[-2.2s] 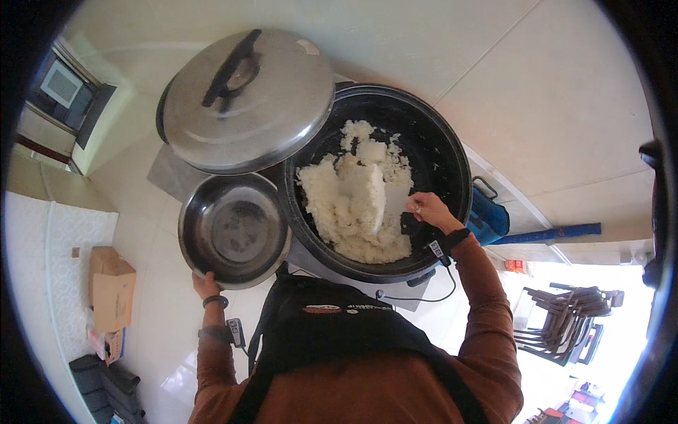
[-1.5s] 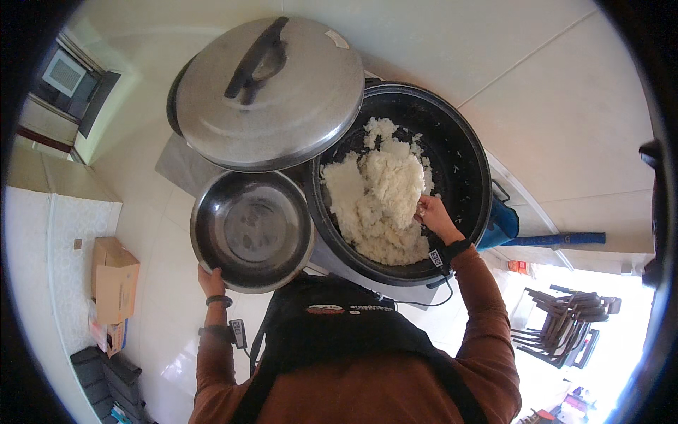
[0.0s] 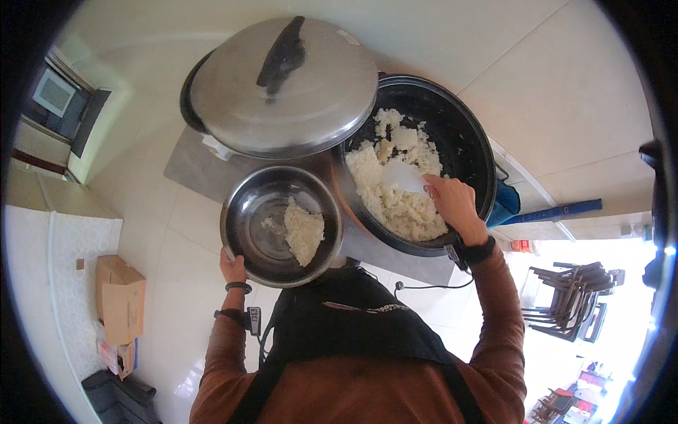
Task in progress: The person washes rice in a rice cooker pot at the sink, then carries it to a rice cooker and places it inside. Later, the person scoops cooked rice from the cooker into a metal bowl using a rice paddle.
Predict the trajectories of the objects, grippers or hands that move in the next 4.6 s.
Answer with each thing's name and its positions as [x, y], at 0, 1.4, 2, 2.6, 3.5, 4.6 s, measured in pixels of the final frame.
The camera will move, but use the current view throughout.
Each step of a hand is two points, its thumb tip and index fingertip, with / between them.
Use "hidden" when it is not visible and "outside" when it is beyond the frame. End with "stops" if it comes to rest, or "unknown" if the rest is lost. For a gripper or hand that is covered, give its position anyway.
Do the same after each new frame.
stainless steel bowl: [281, 226] [272, 217] [275, 213] [274, 212] stops
white plastic rice paddle: [408, 179] [384, 188] [413, 176] [368, 192] [302, 215] [321, 214]
left hand: [238, 257]/[233, 245] [241, 256]/[228, 242] [243, 254]/[231, 239] [246, 252]/[232, 236] [249, 241]/[235, 229] [255, 250]/[242, 240]
right hand: [430, 189]/[428, 182] [391, 193]/[393, 195] [422, 179]/[422, 183] [381, 195]/[381, 201] [324, 234]/[320, 223] [340, 234]/[341, 231]

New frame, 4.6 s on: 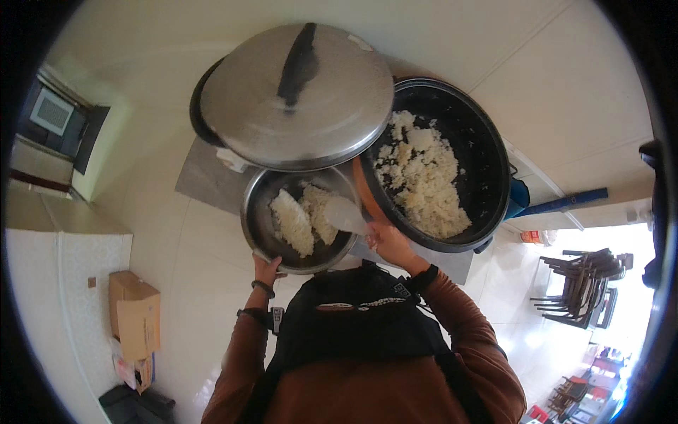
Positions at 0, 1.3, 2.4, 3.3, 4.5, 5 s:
stainless steel bowl: [301, 215] [301, 215] [280, 231] [280, 237] [287, 230] [288, 232]
white plastic rice paddle: [349, 217] [332, 212] [461, 202] [450, 207] [439, 212] [425, 212]
left hand: [279, 257]/[264, 248] [312, 244]/[315, 223] [264, 266]/[243, 261] [271, 277]/[244, 270] [274, 273]/[248, 266] [276, 278]/[251, 266]
right hand: [368, 236]/[369, 233] [337, 237]/[340, 234] [477, 196]/[475, 197] [462, 214]/[457, 216] [455, 209]/[452, 207] [439, 211]/[435, 211]

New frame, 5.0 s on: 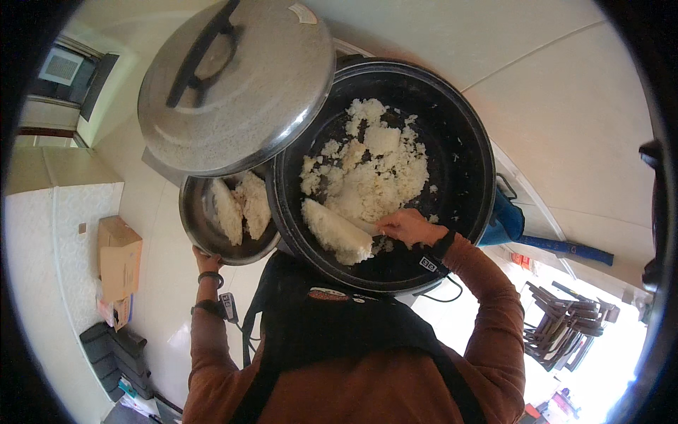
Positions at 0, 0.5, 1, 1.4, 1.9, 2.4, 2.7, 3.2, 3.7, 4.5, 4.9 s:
white plastic rice paddle: [367, 228] [368, 211] [380, 210] [385, 213] [302, 253] [261, 210] [272, 217] [266, 204] [252, 227] [273, 273] [350, 284]
left hand: [217, 255]/[198, 239] [222, 249]/[204, 236] [224, 247]/[206, 234] [228, 247]/[208, 232] [229, 250]/[212, 232] [231, 253]/[217, 232] [228, 253]/[218, 232] [217, 252]/[214, 238] [210, 250]/[211, 242] [298, 241]/[296, 225] [301, 240]/[303, 239]
right hand: [384, 231]/[381, 229] [382, 217]/[380, 217] [391, 219]/[393, 226] [395, 223]/[395, 233] [306, 270]/[311, 275] [269, 221]/[276, 223] [284, 223]/[291, 223] [275, 218]/[279, 213] [266, 261]/[262, 242] [296, 310]/[296, 293] [360, 327]/[364, 310]

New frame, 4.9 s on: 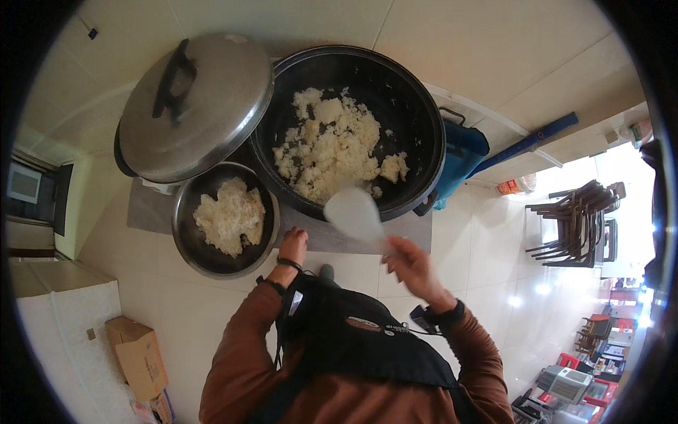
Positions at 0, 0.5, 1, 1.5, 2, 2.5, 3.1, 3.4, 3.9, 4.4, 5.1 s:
white plastic rice paddle: [359, 220] [403, 164] [392, 128] [388, 146] [380, 123] [367, 124] [308, 131] [329, 171] [339, 161] [367, 173] [365, 171]
left hand: [301, 239]/[303, 237] [225, 253]/[225, 237] [256, 229]/[243, 205] [291, 201]/[252, 177] [291, 207]/[249, 174] [293, 205]/[250, 174] [294, 202]/[249, 173] [295, 202]/[249, 173] [296, 200]/[252, 169] [296, 199]/[253, 170] [270, 216]/[244, 198]
right hand: [391, 258]/[385, 241] [418, 170]/[419, 166] [406, 137]/[410, 135] [405, 151]/[407, 153] [403, 136]/[406, 133] [378, 130]/[381, 130] [339, 127]/[327, 122] [374, 158]/[358, 151] [367, 171]/[363, 167] [386, 168]/[387, 167] [376, 171]/[378, 173]

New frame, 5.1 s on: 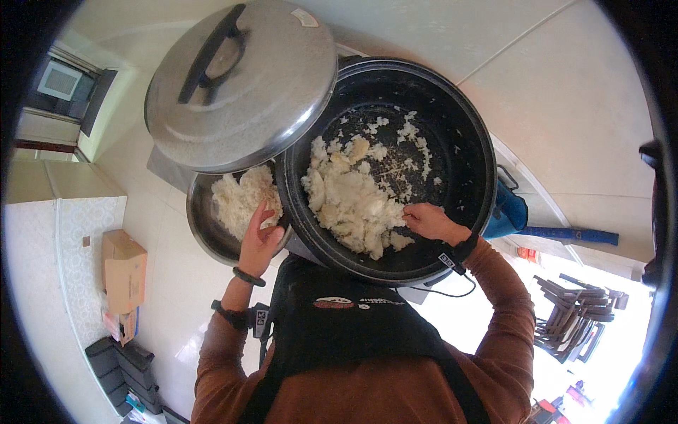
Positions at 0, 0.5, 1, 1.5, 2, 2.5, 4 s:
stainless steel bowl: [239, 211] [239, 211] [246, 208] [255, 207] [255, 217] [250, 224] [251, 222]
white plastic rice paddle: [395, 214] [402, 209] [402, 197] [280, 219] [248, 206] [407, 194] [372, 193]
left hand: [283, 232]/[262, 201] [264, 248]/[260, 229] [211, 239]/[194, 227] [229, 244]/[228, 235] [224, 251]/[221, 248] [213, 259]/[211, 250] [214, 254]/[213, 248]
right hand: [406, 220]/[407, 220] [416, 217]/[418, 218] [413, 212]/[415, 221] [293, 237]/[296, 244] [274, 243]/[270, 227] [422, 212]/[425, 209] [387, 207]/[385, 207]

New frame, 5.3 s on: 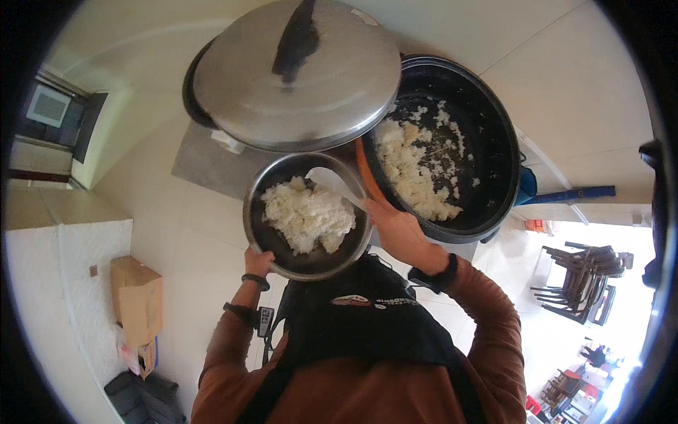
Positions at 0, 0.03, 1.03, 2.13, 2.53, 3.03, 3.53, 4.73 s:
stainless steel bowl: [307, 216] [307, 216] [302, 218] [301, 217] [306, 214] [306, 214] [293, 204] [292, 227]
white plastic rice paddle: [335, 184] [341, 183] [416, 140] [418, 166] [418, 181] [317, 181] [446, 174] [411, 192]
left hand: [270, 255]/[267, 251] [270, 255]/[267, 252] [262, 258]/[260, 251] [260, 253]/[259, 245] [265, 248]/[262, 243] [263, 251]/[263, 246] [259, 227]/[253, 218] [250, 260]/[246, 248]
right hand: [377, 221]/[365, 201] [388, 221]/[378, 201] [433, 158]/[428, 154] [438, 175]/[426, 176] [443, 198]/[431, 195] [341, 208]/[338, 188] [461, 225]/[459, 218] [423, 195]/[424, 197]

